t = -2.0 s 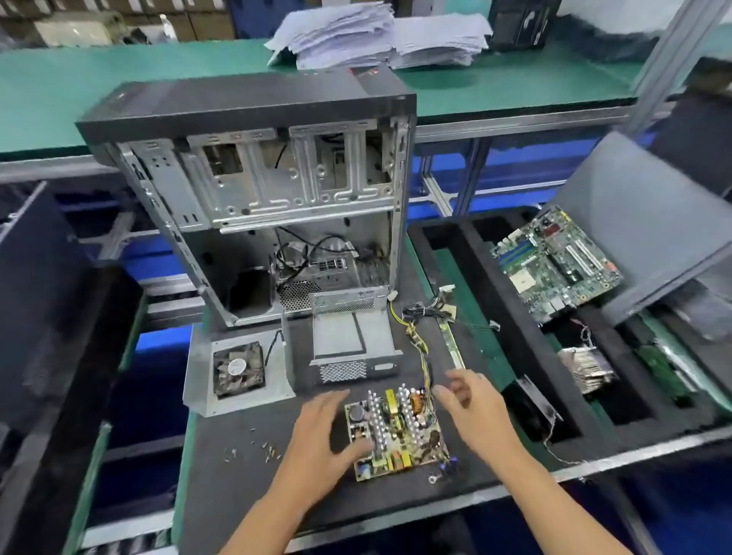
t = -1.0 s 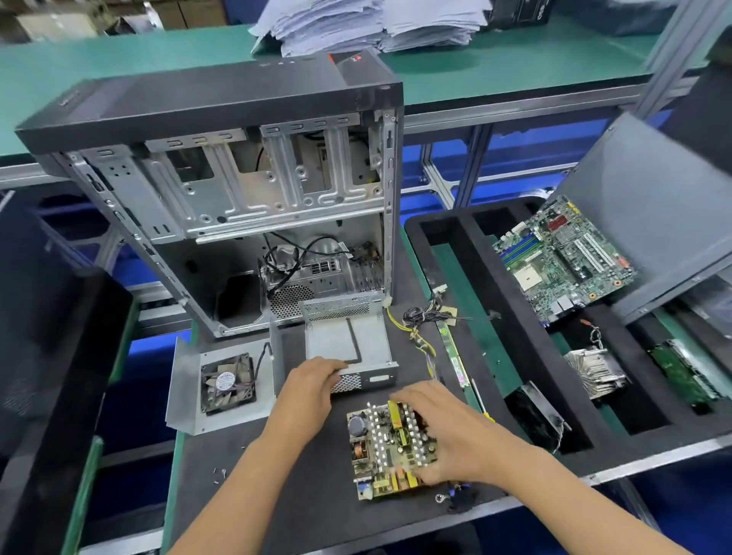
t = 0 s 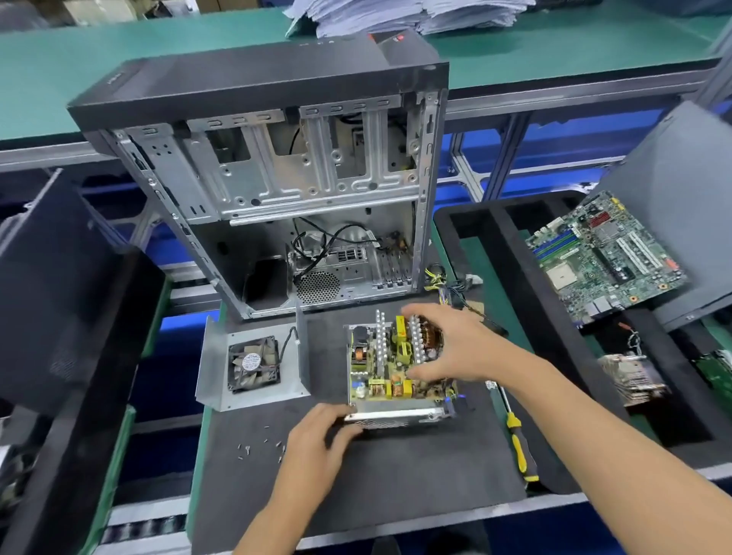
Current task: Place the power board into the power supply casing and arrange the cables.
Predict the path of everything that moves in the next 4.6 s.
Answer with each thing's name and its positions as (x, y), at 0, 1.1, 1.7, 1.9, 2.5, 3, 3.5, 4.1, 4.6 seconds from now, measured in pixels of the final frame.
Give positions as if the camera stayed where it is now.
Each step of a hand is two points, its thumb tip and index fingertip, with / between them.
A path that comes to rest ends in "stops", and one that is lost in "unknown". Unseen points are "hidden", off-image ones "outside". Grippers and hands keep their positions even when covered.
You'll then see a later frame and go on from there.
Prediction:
power supply circuit board with cables: (396, 360) (400, 377) (379, 364) (374, 365) (386, 365) stops
metal power supply casing tray: (396, 395) (400, 391) (373, 378) (371, 377) (391, 375) stops
left hand: (356, 427)/(357, 415) (376, 381)/(357, 361) (389, 405)/(338, 356) (389, 402)/(339, 356) (389, 406)/(354, 359) (388, 404)/(355, 359) (388, 404)/(354, 358) (387, 405)/(356, 360) (389, 406)/(356, 365)
right hand: (407, 374)/(399, 306) (385, 346)/(419, 355) (365, 358)/(398, 333) (363, 355)/(394, 331) (429, 355)/(454, 378) (442, 374)/(440, 379) (435, 372)/(433, 361) (415, 398)/(429, 362) (421, 383)/(427, 357)

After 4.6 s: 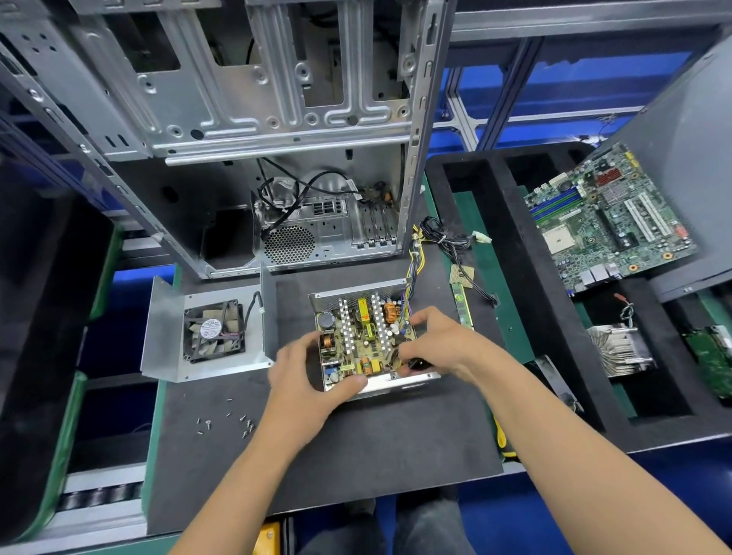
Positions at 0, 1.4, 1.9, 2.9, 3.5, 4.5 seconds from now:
left hand: (364, 384)/(329, 336) (407, 405)/(388, 374) (399, 389)/(387, 377) (376, 369)/(347, 270) (360, 363)/(362, 291) (362, 393)/(357, 291)
right hand: (401, 356)/(409, 326) (387, 367)/(410, 331) (401, 370)/(412, 330) (408, 286)/(401, 278) (409, 274)/(411, 278) (423, 209)/(409, 227)

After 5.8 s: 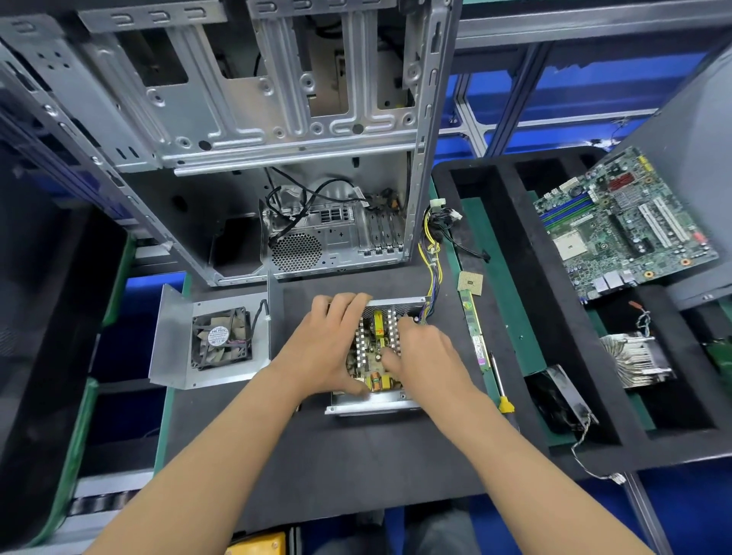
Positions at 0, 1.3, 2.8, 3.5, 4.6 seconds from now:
power supply circuit board with cables: (376, 352) (389, 380) (394, 417) (397, 401) (391, 363)
metal power supply casing tray: (375, 364) (398, 380) (407, 425) (410, 409) (405, 355)
left hand: (365, 398)/(363, 296) (328, 364)/(341, 359) (372, 354)/(377, 370) (371, 352)/(385, 327) (258, 406)/(270, 398)
right hand: (387, 344)/(404, 341) (414, 405)/(482, 331) (304, 297)/(289, 266) (335, 310)/(366, 327) (438, 316)/(444, 297)

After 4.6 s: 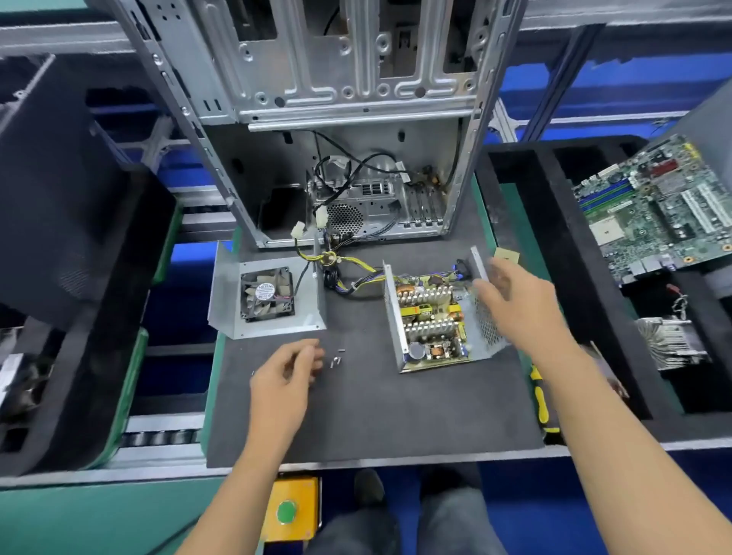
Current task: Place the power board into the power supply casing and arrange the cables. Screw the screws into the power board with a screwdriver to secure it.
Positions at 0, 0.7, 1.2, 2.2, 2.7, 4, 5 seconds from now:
yellow and black screwdriver: (540, 395) (540, 395) (540, 395) (540, 395) (540, 395) (569, 279) (465, 270)
small silver screws: (299, 380) (299, 380) hidden hidden (330, 386) hidden hidden
left hand: (305, 351)/(318, 344) (238, 377)/(249, 374) (242, 380)/(252, 376) (256, 378)/(271, 377) (330, 375)/(345, 374) (459, 308)/(472, 305) (404, 265)/(467, 288)
right hand: (479, 280)/(485, 264) (312, 375)/(338, 349) (287, 394)/(296, 365) (308, 378)/(302, 367) (342, 387)/(319, 378) (569, 300)/(567, 284) (442, 303)/(463, 296)

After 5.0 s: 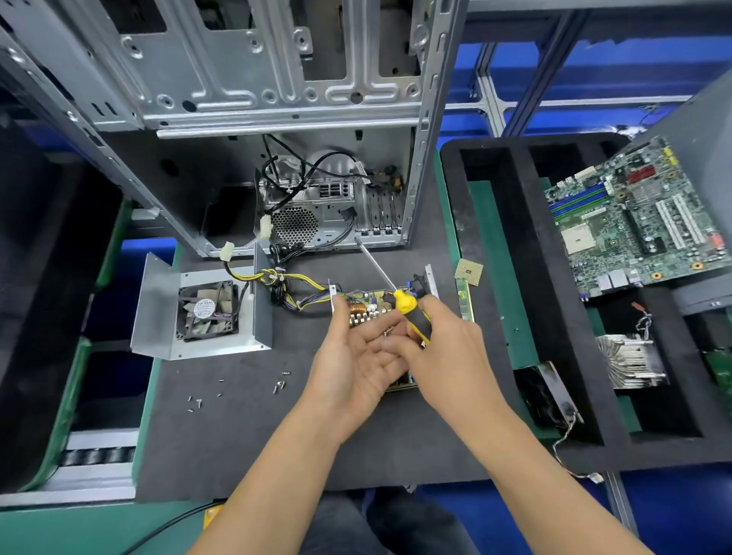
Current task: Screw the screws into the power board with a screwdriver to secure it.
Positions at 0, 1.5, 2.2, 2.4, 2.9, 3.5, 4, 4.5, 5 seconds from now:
power supply circuit board with cables: (366, 311) (366, 311) (366, 311) (366, 311) (366, 311) (366, 311) (366, 311) (366, 311) (378, 347)
metal power supply casing tray: (377, 320) (377, 320) (377, 320) (377, 320) (377, 320) (377, 320) (377, 320) (377, 320) (394, 340)
yellow and black screwdriver: (405, 302) (417, 301) (468, 275) (471, 280) (457, 312) (457, 305) (464, 280) (496, 276) (531, 283)
small silver screws: hidden (389, 343) (403, 320) (387, 306) (377, 297) (379, 298) (388, 294) hidden hidden
left hand: (341, 293)/(409, 319) (371, 306)/(410, 326) (398, 323)/(404, 313) (382, 309)/(394, 305) (371, 297)/(381, 291) (371, 300)/(380, 294) (380, 297)/(392, 290) (370, 251)/(384, 273) (412, 307)/(391, 297)
right hand: (383, 335)/(404, 329) (404, 337)/(416, 333) (435, 294)/(458, 308) (470, 289)/(462, 279) (459, 319)/(460, 307) (466, 303)/(466, 293) (474, 271)/(474, 265) (507, 264)/(507, 265) (548, 274)/(548, 276)

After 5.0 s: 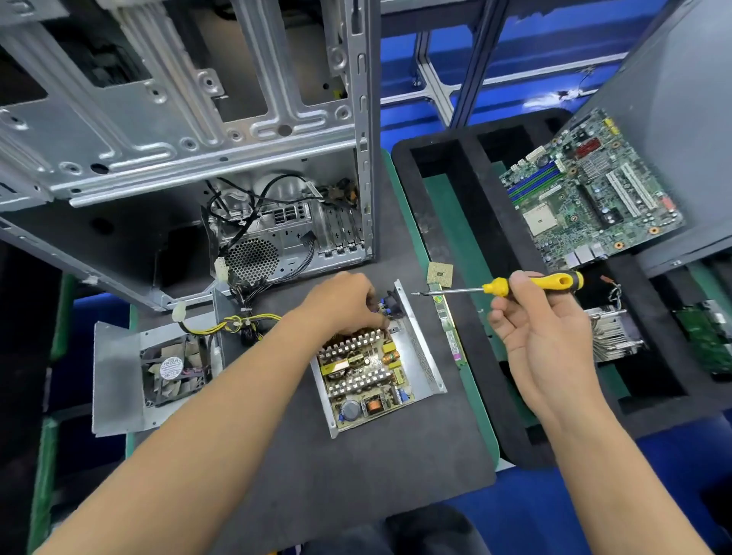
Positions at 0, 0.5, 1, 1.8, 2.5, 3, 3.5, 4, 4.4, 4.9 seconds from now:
yellow and black screwdriver: (500, 287) (477, 289) (465, 292) (469, 320) (485, 320) (459, 328) (455, 322) (450, 323) (451, 323) (435, 323)
left hand: (390, 322)/(366, 316) (394, 313)/(359, 316) (390, 307)/(381, 309) (391, 306)/(375, 308) (391, 308)/(371, 319) (387, 315)/(372, 318) (395, 314)/(375, 323) (395, 314)/(381, 321) (393, 312)/(376, 326) (385, 308)/(365, 313)
right hand: (515, 276)/(515, 278) (490, 277)/(493, 277) (468, 282)/(480, 280) (472, 313)/(484, 314) (488, 314)/(496, 319) (452, 322)/(466, 318) (447, 316)/(463, 311) (443, 316)/(456, 310) (442, 317)/(456, 308) (418, 320)/(430, 313)

